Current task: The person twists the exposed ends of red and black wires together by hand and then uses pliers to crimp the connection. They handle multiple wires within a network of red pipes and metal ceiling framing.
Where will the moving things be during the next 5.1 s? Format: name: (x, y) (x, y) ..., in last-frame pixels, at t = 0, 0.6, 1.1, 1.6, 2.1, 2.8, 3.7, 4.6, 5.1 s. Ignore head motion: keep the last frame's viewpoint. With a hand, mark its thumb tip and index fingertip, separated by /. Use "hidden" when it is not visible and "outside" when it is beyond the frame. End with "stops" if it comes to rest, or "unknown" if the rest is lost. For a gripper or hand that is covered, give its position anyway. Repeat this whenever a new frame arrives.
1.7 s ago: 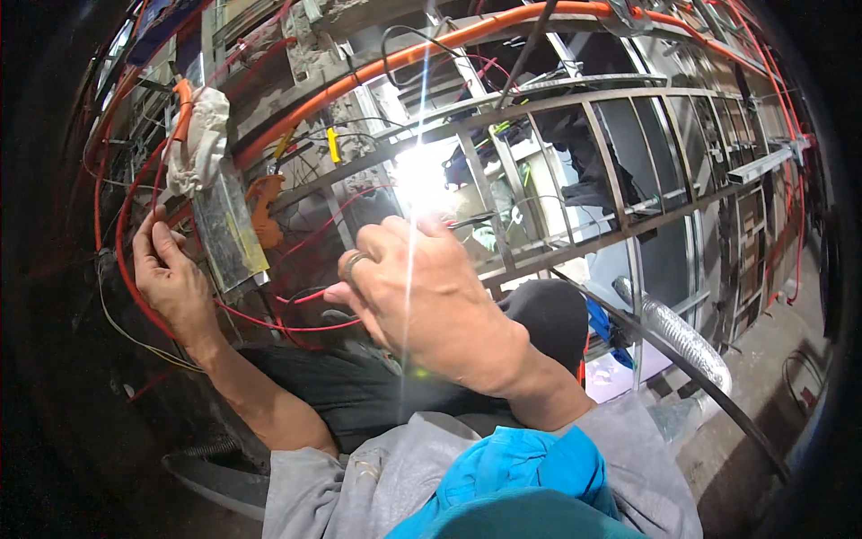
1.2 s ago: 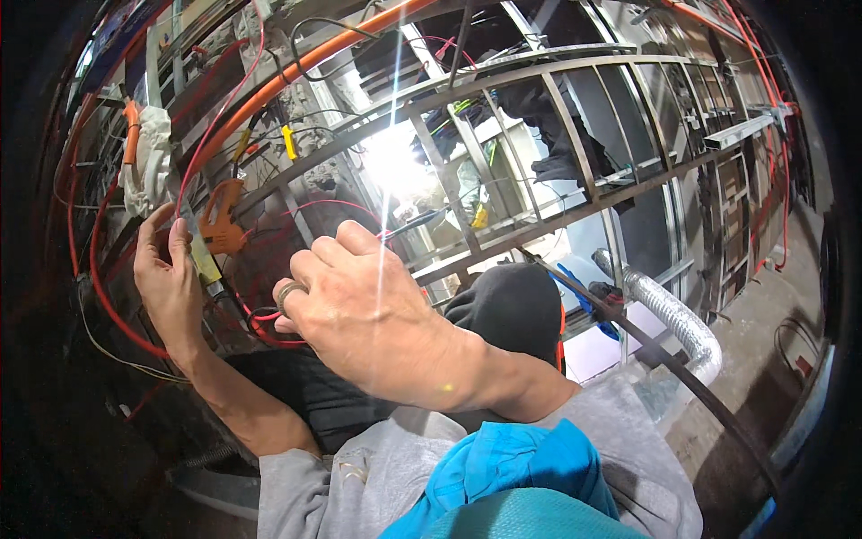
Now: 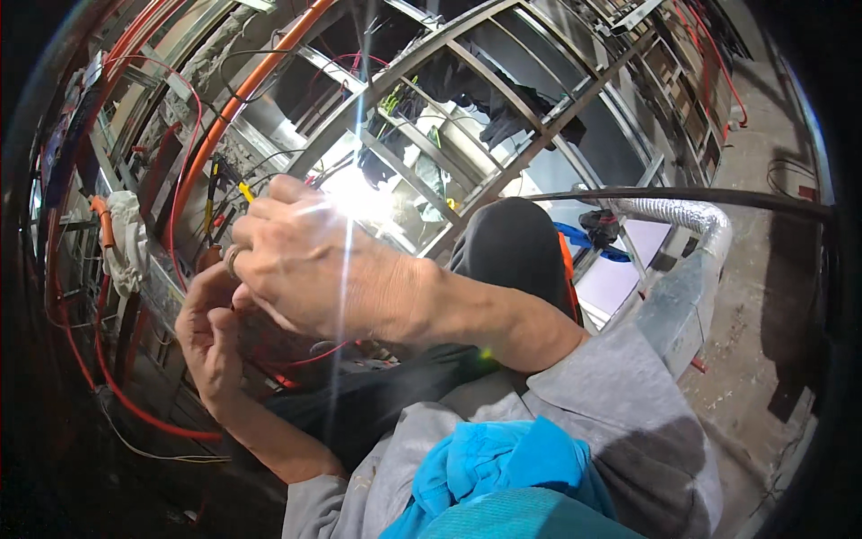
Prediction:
bunch of red and black wires: hidden (258, 258) (278, 213) (266, 197) (292, 191) (275, 192) (278, 182) (262, 182) (266, 187)
left hand: (215, 314)/(232, 265) (258, 259)/(267, 248) (273, 228)/(272, 218) (268, 218)/(255, 220) (294, 217)/(286, 228) (282, 216)/(279, 227) (282, 217)/(284, 223) (273, 216)/(278, 212) (277, 221)/(278, 212)
right hand: (250, 301)/(266, 274) (270, 242)/(270, 235) (278, 199)/(289, 188) (270, 178)/(285, 167) (305, 169)/(302, 164) (266, 192)/(256, 148) (287, 174)/(306, 165) (270, 189)/(279, 172) (274, 195)/(284, 179)

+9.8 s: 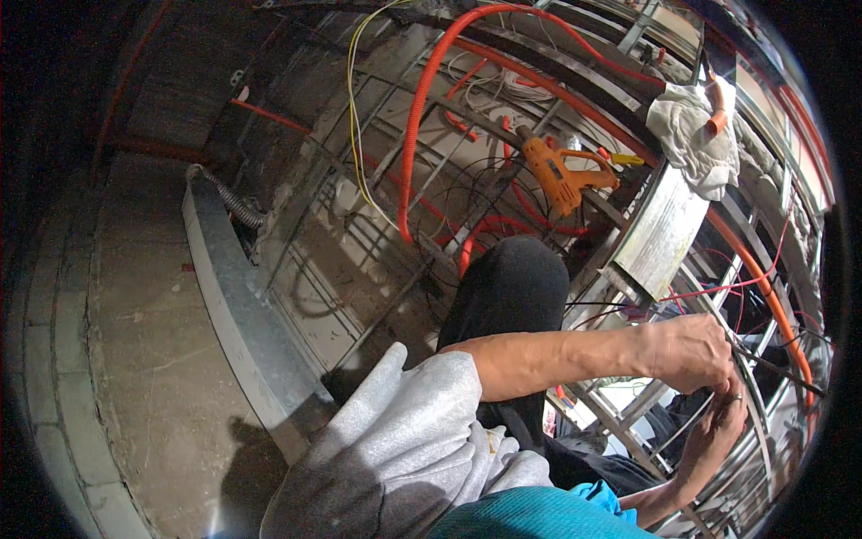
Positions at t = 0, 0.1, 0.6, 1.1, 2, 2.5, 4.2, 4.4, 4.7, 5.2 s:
bunch of red and black wires: (731, 369) (732, 368) (731, 369) (730, 369) (735, 369) (731, 368) (711, 389) stops
right hand: (724, 388)/(730, 373) (724, 387)/(730, 374) (724, 389)/(731, 372) (723, 384)/(730, 368) (730, 385)/(731, 373) (728, 384)/(728, 373) (715, 408)/(723, 400) (712, 407)/(721, 398) (718, 412)/(735, 402) (719, 409)/(728, 406)

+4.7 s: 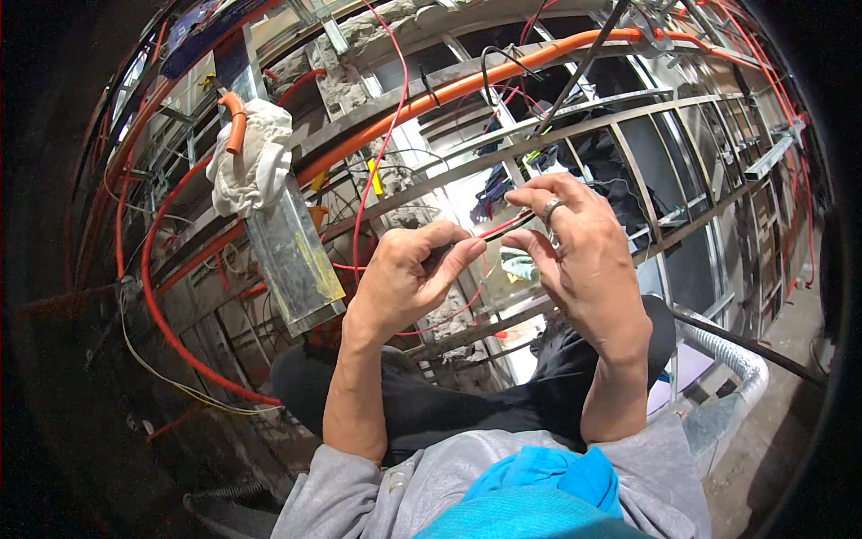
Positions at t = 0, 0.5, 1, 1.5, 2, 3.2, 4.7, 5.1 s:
bunch of red and black wires: (496, 232) (495, 233) (489, 222) (482, 210) (474, 183) hidden (501, 240) (513, 245)
left hand: (473, 251)/(476, 248) (469, 247)/(472, 244) (475, 236)/(470, 229) (452, 228)/(449, 220) (428, 214)/(424, 203) (373, 208)/(374, 192) (447, 237)/(445, 218) (459, 240)/(451, 229)
right hand: (524, 237)/(524, 206) (516, 239)/(521, 221) (505, 236)/(512, 219) (531, 215)/(508, 181) (555, 211)/(538, 183) (566, 231)/(553, 215) (602, 272)/(576, 250) (595, 284)/(573, 263)

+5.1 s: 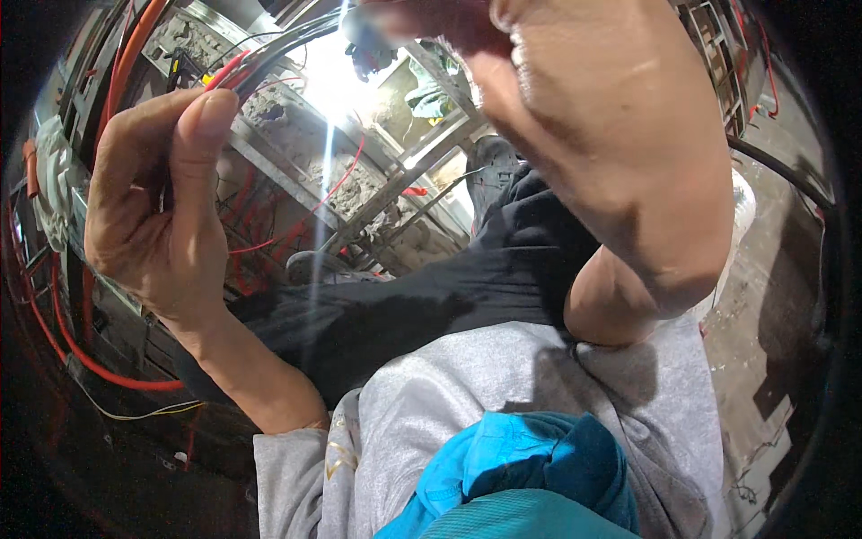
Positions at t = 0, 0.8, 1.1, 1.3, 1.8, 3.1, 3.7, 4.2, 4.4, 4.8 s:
bunch of red and black wires: (249, 63) (277, 86) (266, 101) (251, 97) (243, 185) (242, 144) (234, 116) (224, 132) (215, 119) (178, 115)
left hand: (194, 111)/(184, 104) (256, 109)/(252, 103) (248, 121)/(243, 121) (237, 122)/(235, 121) (221, 189)/(238, 210) (221, 147)/(231, 185) (226, 134)/(226, 124) (218, 149)/(217, 134) (208, 131)/(202, 119) (159, 148)/(158, 137)
right hand: (446, 47)/(378, 29) (403, 57)/(357, 35) (356, 65)/(359, 55) (333, 72)/(343, 57) (328, 177)/(316, 160) (288, 132)/(280, 129) (293, 88)/(303, 91) (286, 130)/(309, 123) (344, 137)/(329, 101) (439, 102)/(427, 62)

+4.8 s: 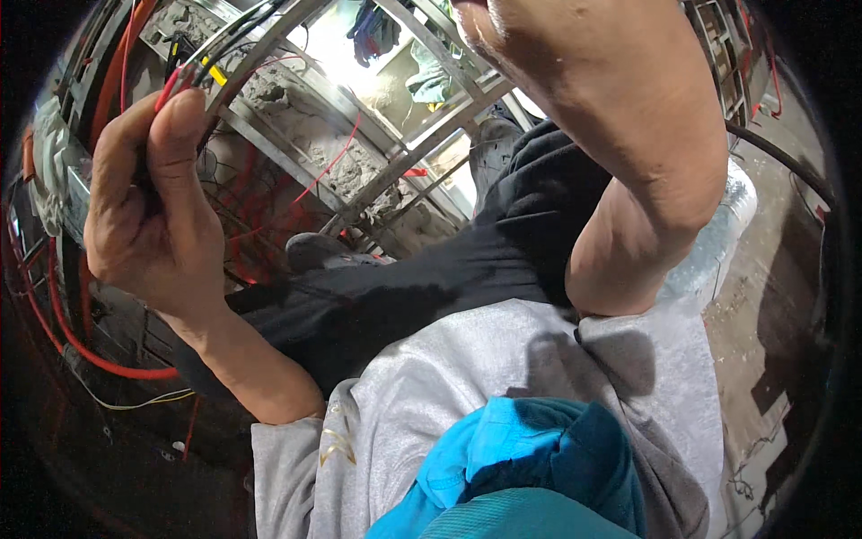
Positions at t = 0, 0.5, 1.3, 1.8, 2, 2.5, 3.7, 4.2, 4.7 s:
bunch of red and black wires: (189, 71) (170, 81) (205, 66) (195, 82) (193, 83) (194, 73) hidden (276, 69) (263, 58)
left hand: (164, 113)/(163, 105) (147, 121)/(150, 116) (179, 111)/(180, 98) (178, 124)/(172, 116) (165, 117)/(159, 111) (173, 110)/(165, 100) (162, 129)/(150, 120) (262, 97)/(223, 97) (248, 95)/(221, 93)
right hand: (459, 58)/(446, 23) (437, 47)/(425, 17) (452, 1)/outside outside (453, 12)/outside (479, 2)/outside (357, 46)/(353, 34) (373, 35)/(336, 17) (390, 38)/(304, 16)

